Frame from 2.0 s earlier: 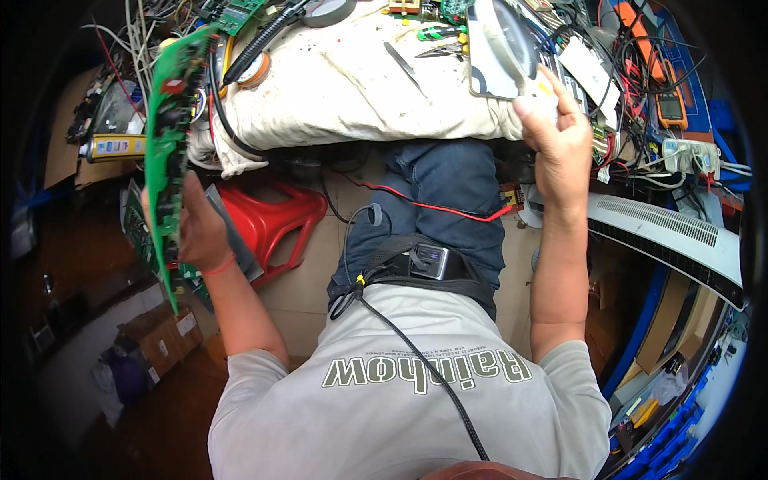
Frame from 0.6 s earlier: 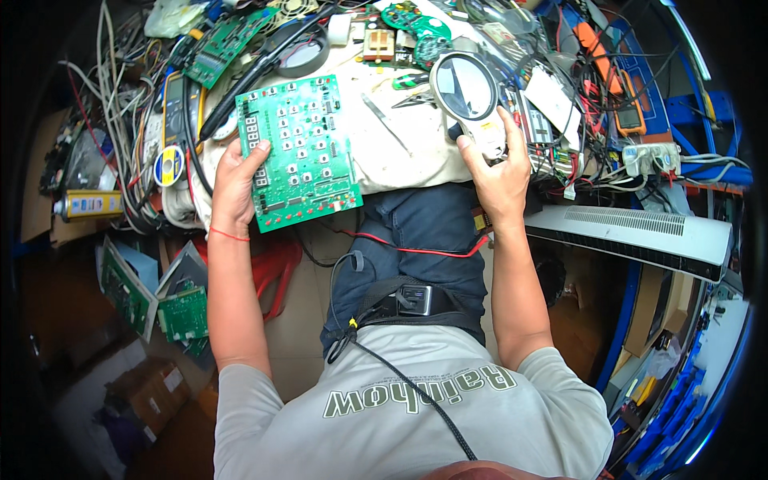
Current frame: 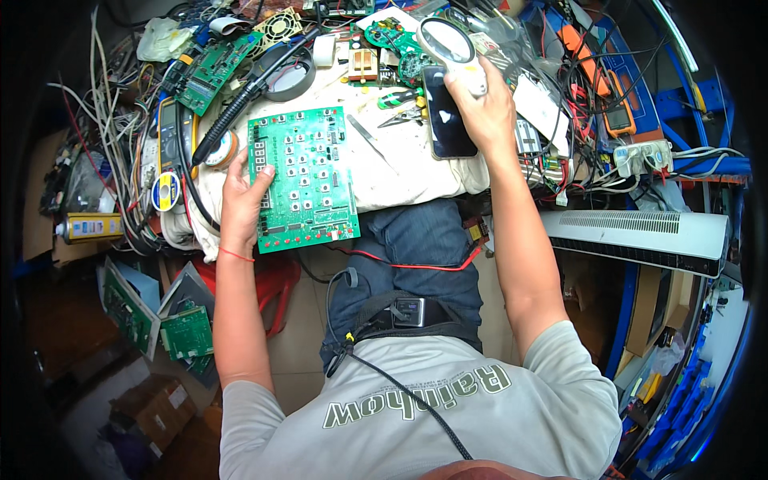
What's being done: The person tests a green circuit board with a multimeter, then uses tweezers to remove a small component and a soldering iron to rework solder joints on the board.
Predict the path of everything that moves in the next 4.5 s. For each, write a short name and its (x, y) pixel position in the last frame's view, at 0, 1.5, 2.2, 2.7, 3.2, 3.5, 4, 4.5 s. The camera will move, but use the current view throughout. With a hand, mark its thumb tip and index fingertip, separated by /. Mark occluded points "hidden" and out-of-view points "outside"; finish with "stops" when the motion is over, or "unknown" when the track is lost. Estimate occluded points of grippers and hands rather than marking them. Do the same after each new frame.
right hand: (448, 80)/(481, 61) (446, 221)/(456, 242) (409, 233)/(428, 246) (401, 234)/(422, 246) (406, 232)/(427, 243) (407, 231)/(429, 244) (414, 228)/(434, 240) (416, 226)/(435, 239)

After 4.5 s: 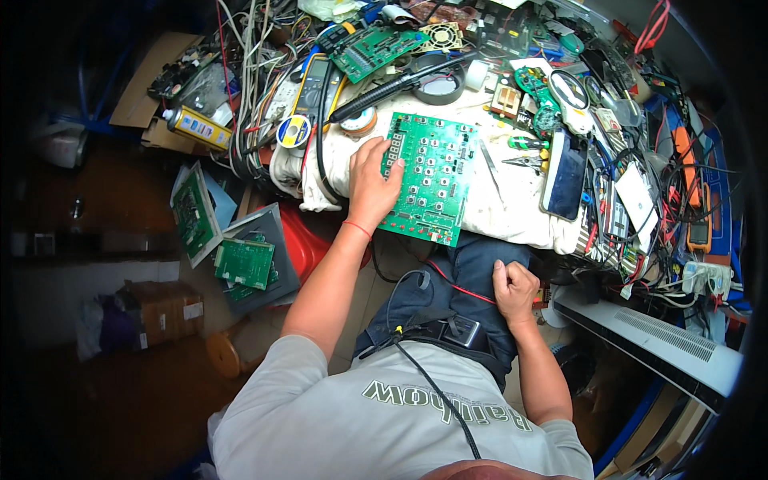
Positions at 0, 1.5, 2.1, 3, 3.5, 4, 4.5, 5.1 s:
silver meter with LCD screen: (616, 216) (616, 216) (616, 216) (615, 215) (630, 238) (609, 287) (568, 288) (544, 290)
left hand: (398, 162)/(387, 142) (419, 234)/(425, 219) (424, 253)/(432, 236) (433, 263)/(441, 246) (433, 262)/(440, 247) (504, 289)/(521, 254) (548, 332)/(552, 236) (515, 320)/(501, 214)
right hand: (498, 262)/(509, 281) (583, 243)/(588, 234) (624, 228)/(626, 223) (601, 221)/(623, 209) (626, 249)/(651, 243) (614, 330)/(625, 280) (563, 341)/(575, 267) (518, 343)/(551, 272)

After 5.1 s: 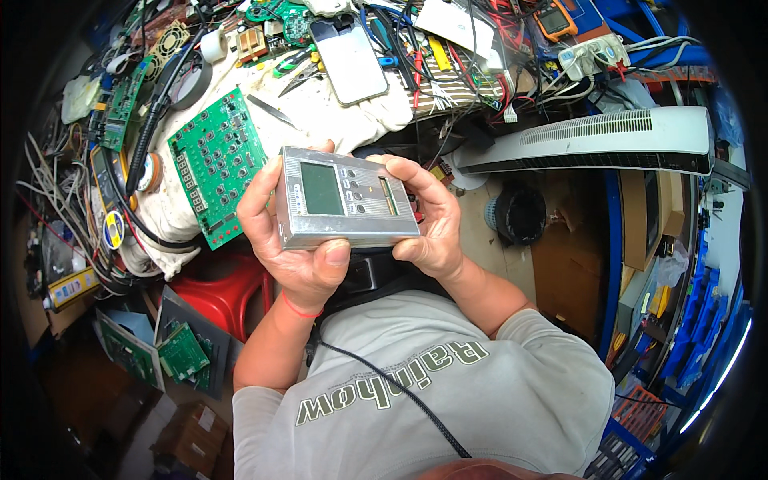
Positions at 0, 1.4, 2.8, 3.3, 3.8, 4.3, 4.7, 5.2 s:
silver meter with LCD screen: (346, 198) (79, 323) (311, 113) (328, 107) stops
red and black test probes: hidden hidden (375, 121) (380, 122) (451, 144) (388, 165) (384, 182) (430, 131)
left hand: (347, 251)/(265, 158) (84, 381)/(65, 315) (299, 139)/(285, 117) (308, 146)/(297, 119) (295, 133)/(297, 114) (340, 188)/(332, 164) (335, 185)/(330, 171) (212, 71)/(209, 66)
right hand: (396, 258)/(385, 160) (439, 6)/outside (349, 122)/(349, 136) (355, 127)/(359, 135) (451, 122)/(419, 112) (378, 155)/(363, 153) (372, 190)/(345, 168) (417, 129)/(410, 107)

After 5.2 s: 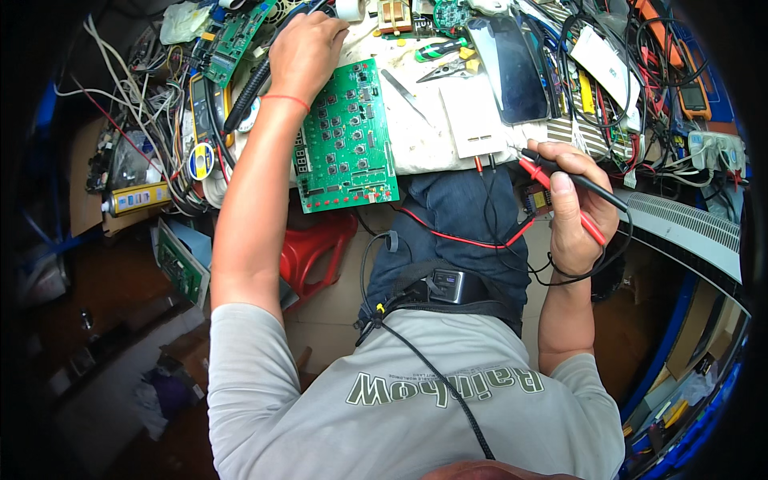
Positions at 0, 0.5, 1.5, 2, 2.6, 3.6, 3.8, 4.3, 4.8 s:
silver meter with LCD screen: (473, 116) (473, 116) (473, 116) (472, 118) (478, 162) (482, 170) stops
red and black test probes: (568, 188) (557, 200) (509, 194) (526, 169) (520, 215) (509, 195) stops
tiny electronic component: hidden hidden (450, 185) hidden hidden (464, 190) (466, 191) stops
left hand: (345, 31)/(342, 25) (354, 22)/(363, 7) (427, 182)/(436, 172) (451, 162)/(452, 146) (451, 196)/(455, 187) (444, 189)/(459, 178) (447, 191)/(462, 177) (449, 189)/(467, 178) (451, 192)/(471, 183)
right hand: (555, 178)/(556, 154) (544, 191)/(544, 168) (523, 185)/(506, 161) (535, 157)/(519, 145) (526, 204)/(512, 193) (525, 189)/(511, 166) stops

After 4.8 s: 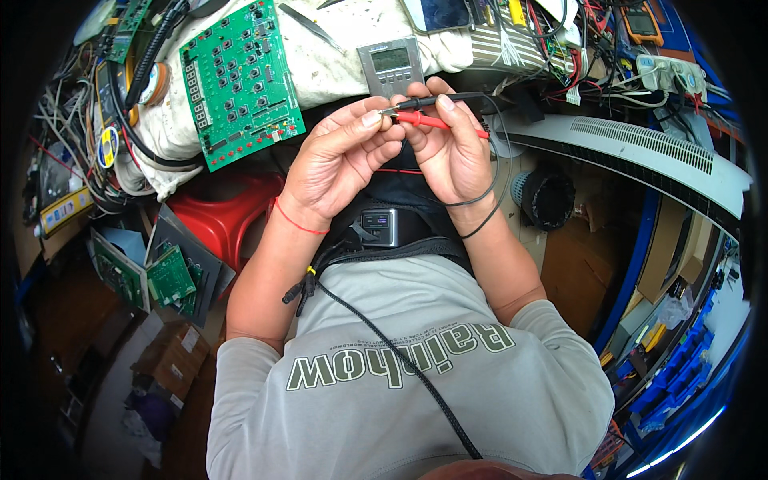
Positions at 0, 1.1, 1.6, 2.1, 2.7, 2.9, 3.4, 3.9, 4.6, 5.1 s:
red and black test probes: (436, 112) (439, 114) (440, 115) (440, 116) (440, 117) (440, 117) (451, 115) (459, 114) (466, 116) (465, 117)

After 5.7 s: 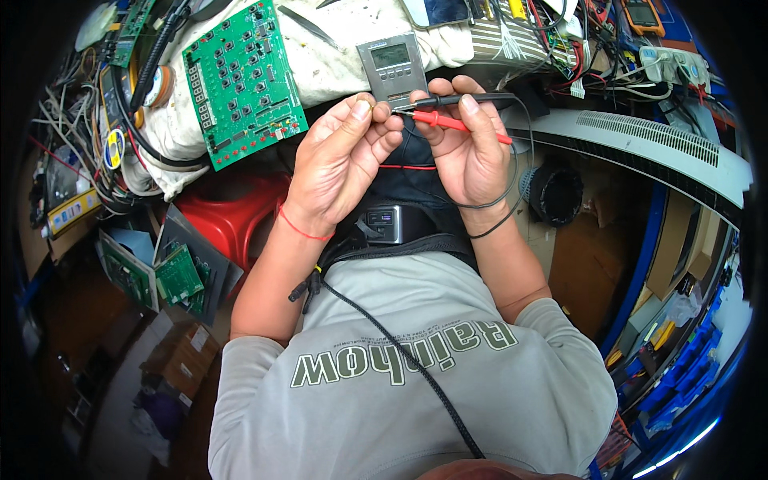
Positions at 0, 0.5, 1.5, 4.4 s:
red and black test probes: (456, 112) (449, 113) (442, 112) (440, 116)
tiny electronic component: (373, 106) (384, 111) (386, 114) (387, 118)
left hand: (358, 105)/(375, 102) (362, 109)/(372, 105) (363, 111)/(358, 116) (367, 114)/(351, 123)
right hand: (472, 102)/(454, 78) (465, 104)/(447, 78) (458, 101)/(435, 79) (454, 104)/(435, 84)

